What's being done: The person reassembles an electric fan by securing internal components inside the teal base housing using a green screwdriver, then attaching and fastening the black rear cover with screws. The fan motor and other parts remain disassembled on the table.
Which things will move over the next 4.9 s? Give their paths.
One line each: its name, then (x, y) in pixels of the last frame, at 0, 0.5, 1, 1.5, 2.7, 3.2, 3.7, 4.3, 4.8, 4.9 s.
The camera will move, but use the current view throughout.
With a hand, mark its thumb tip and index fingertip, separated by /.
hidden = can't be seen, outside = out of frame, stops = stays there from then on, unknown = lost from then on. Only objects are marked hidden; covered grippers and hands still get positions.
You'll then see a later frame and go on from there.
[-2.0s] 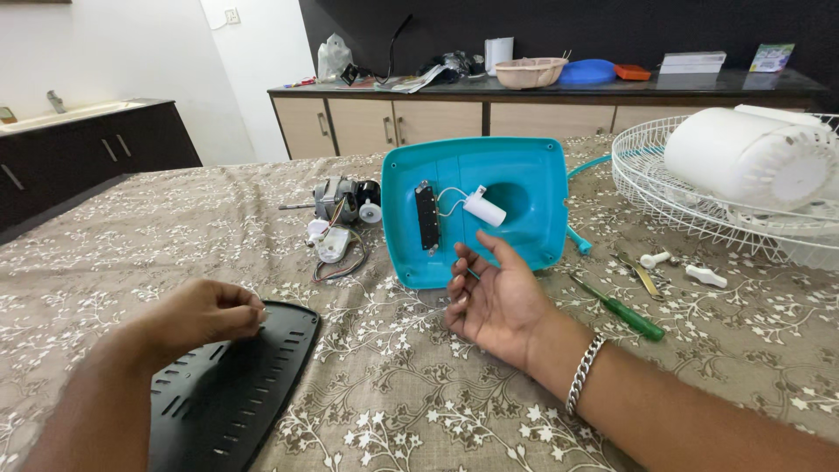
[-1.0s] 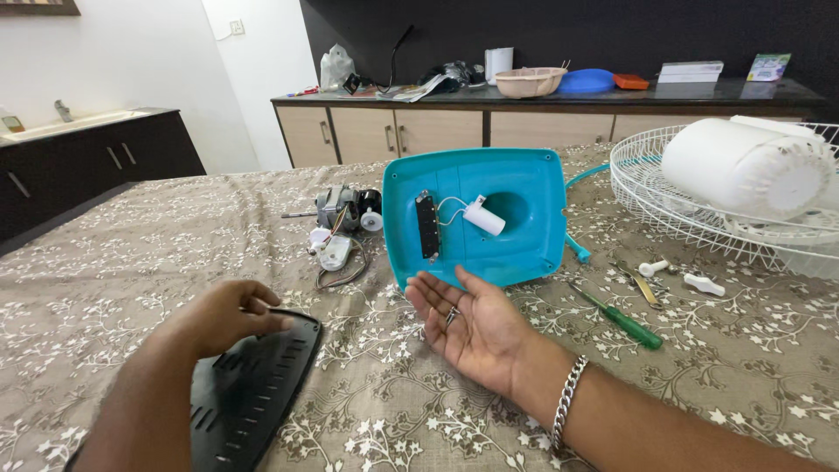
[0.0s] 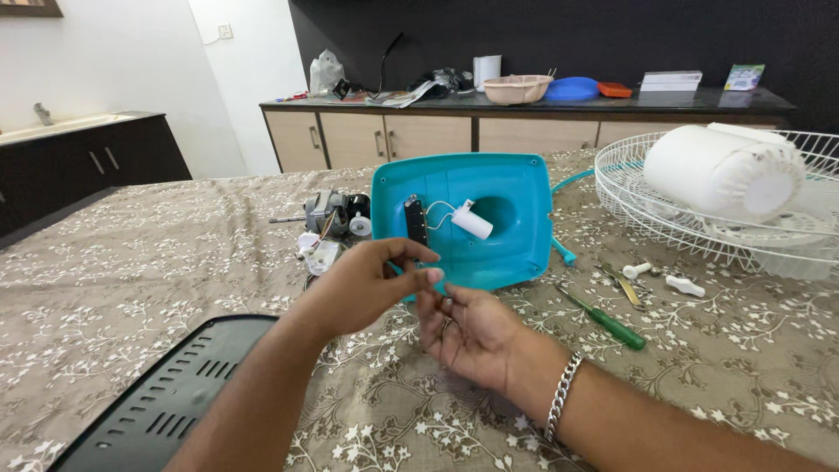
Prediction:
black vented plastic cover: (177, 396) (216, 380) (206, 386) (235, 377) (481, 224) (471, 221) (463, 222) (465, 219) (459, 223) (456, 213)
left hand: (437, 278)/(431, 268) (226, 316)/(208, 309) (220, 306)/(194, 327) (232, 284)/(207, 312) (386, 274)/(387, 252) (384, 261)/(375, 242) (382, 259)/(374, 253) (386, 252)/(375, 244) (358, 236)/(357, 232) (329, 224)/(328, 219)
right hand: (442, 277)/(425, 288) (548, 257)/(568, 269) (561, 276)/(572, 268) (494, 274)/(509, 277) (554, 218)/(563, 196) (546, 229)/(561, 199) (544, 221)/(554, 197) (554, 225)/(566, 210) (535, 227)/(535, 218) (536, 228)/(535, 225)

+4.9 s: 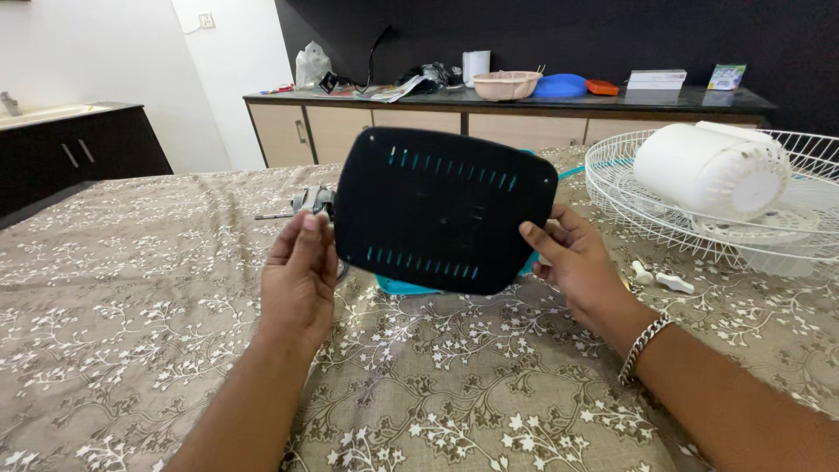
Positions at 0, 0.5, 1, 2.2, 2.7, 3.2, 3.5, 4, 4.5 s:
black vented plastic cover: (446, 211) (509, 128) (461, 177) (458, 217) (451, 223) (452, 216) (448, 216) (451, 226) (449, 232)
left hand: (313, 221)/(313, 215) (457, 250)/(457, 238) (364, 223)/(359, 211) (376, 241)/(359, 227) (365, 237)/(353, 232) (373, 237)/(355, 223) (373, 227)/(372, 219) (366, 232)/(375, 229) (374, 226)/(381, 225)
right hand: (526, 225)/(525, 222) (493, 243)/(486, 244) (555, 201)/(589, 156) (545, 227)/(549, 191) (540, 231)/(545, 209) (538, 232)/(543, 214) (538, 232)/(541, 218) (529, 208)/(543, 190) (539, 173)/(515, 186)

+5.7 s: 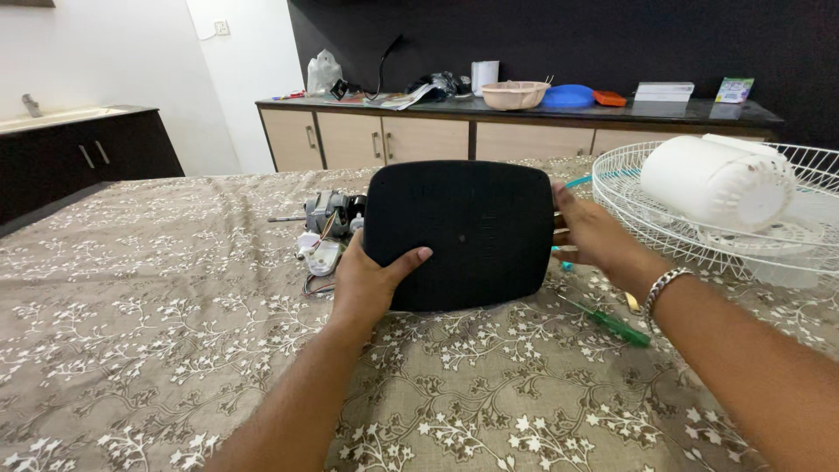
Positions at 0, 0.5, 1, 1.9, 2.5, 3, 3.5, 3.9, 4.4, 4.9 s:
right hand: (556, 193)/(537, 217) (604, 285)/(603, 279) (591, 281)/(585, 281) (589, 284)/(585, 271) (602, 298)/(582, 287) (625, 279)/(613, 270) (598, 309)/(582, 299) (631, 263)/(620, 252) (633, 286)/(634, 280) (621, 301)/(625, 299)

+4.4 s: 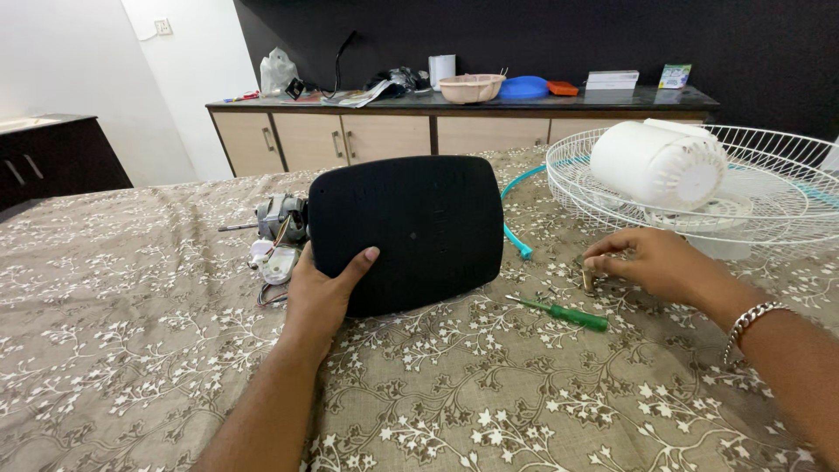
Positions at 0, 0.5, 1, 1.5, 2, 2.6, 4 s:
left hand: (374, 249)/(346, 232) (373, 249)/(345, 234) (374, 250)/(345, 233) (374, 251)/(346, 235) (361, 241)/(350, 236) (362, 239)/(351, 238) (359, 229)/(321, 223)
right hand: (586, 270)/(588, 264) (576, 285)/(581, 283) (541, 286)/(543, 284) (562, 273)/(564, 268) (581, 255)/(574, 249) (561, 266)/(560, 263) (513, 197)/(511, 194)

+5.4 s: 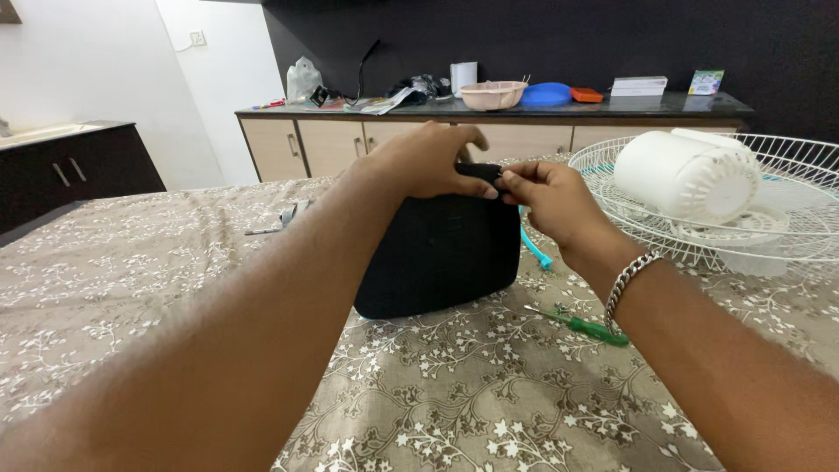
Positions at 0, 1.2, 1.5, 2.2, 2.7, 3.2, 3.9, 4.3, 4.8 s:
green screwdriver: (582, 326) (579, 320) (577, 283) (561, 140) (522, 169) (512, 162) (513, 172) (510, 174) (516, 180)
left hand: (491, 197)/(480, 147) (499, 177)/(498, 164) (504, 184)/(499, 153) (488, 179)/(494, 163) (490, 182)/(500, 156) (499, 181)/(489, 163) (490, 180)/(490, 166) (493, 180)/(493, 166) (491, 176)/(490, 158)
right hand: (507, 179)/(501, 179) (566, 334)/(581, 317) (573, 293)/(580, 292) (545, 147)/(555, 135) (506, 178)/(517, 161) (496, 177)/(507, 152) (517, 183)/(520, 127) (507, 187)/(495, 144) (504, 189)/(502, 159)

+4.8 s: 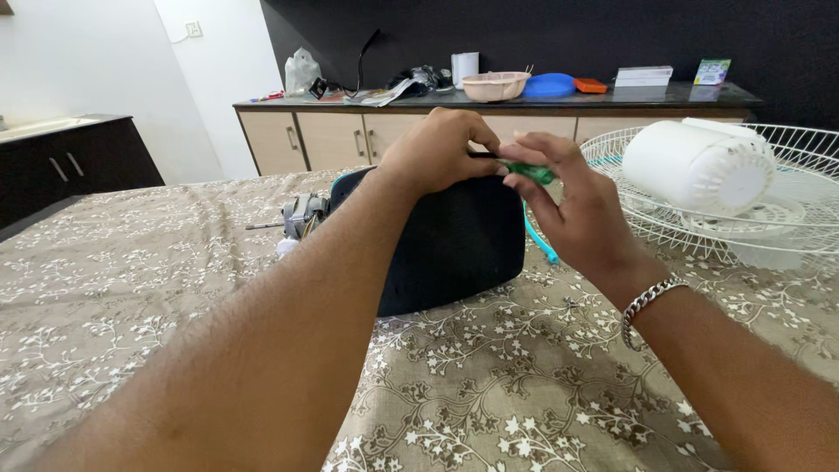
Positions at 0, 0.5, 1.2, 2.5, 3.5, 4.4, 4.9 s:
green screwdriver: (527, 170) (536, 164) hidden (524, 160) (529, 154) (514, 160) (513, 160)
right hand: (514, 180)/(513, 148) (516, 170)/(525, 157) (515, 176)/(507, 165) (522, 174)/(516, 134) (533, 165)/(525, 115) (522, 166)/(513, 144) (523, 164)/(516, 148)

